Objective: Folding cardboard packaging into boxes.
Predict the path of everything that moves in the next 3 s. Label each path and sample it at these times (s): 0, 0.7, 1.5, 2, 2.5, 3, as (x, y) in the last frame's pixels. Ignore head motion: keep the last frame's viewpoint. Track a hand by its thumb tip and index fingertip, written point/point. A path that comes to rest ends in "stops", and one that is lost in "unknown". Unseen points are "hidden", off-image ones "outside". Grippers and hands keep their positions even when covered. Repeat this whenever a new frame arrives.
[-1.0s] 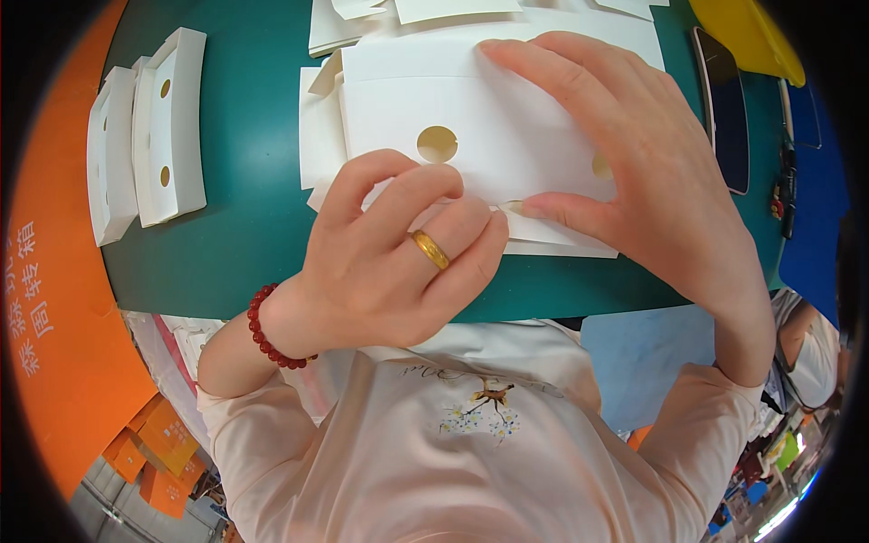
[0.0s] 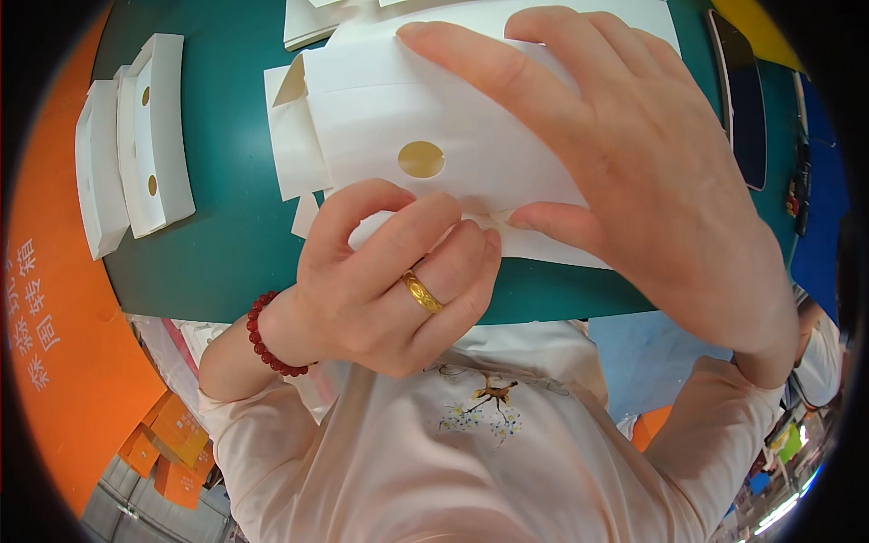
white cardboard box blank with round holes: (486, 147) (488, 139) (512, 111) (516, 110) (504, 87) (532, 105)
left hand: (446, 258)/(483, 235) (454, 242)/(462, 248) (451, 190)/(480, 170) (424, 33)/(412, 22) (391, 66)/(407, 27) (415, 125)/(508, 78)
right hand: (569, 182)/(505, 59) (547, 153)/(505, 51) (580, 78)/(556, 20) (607, 67)/(601, 41) (623, 75)/(600, 43) (631, 130)/(605, 97)

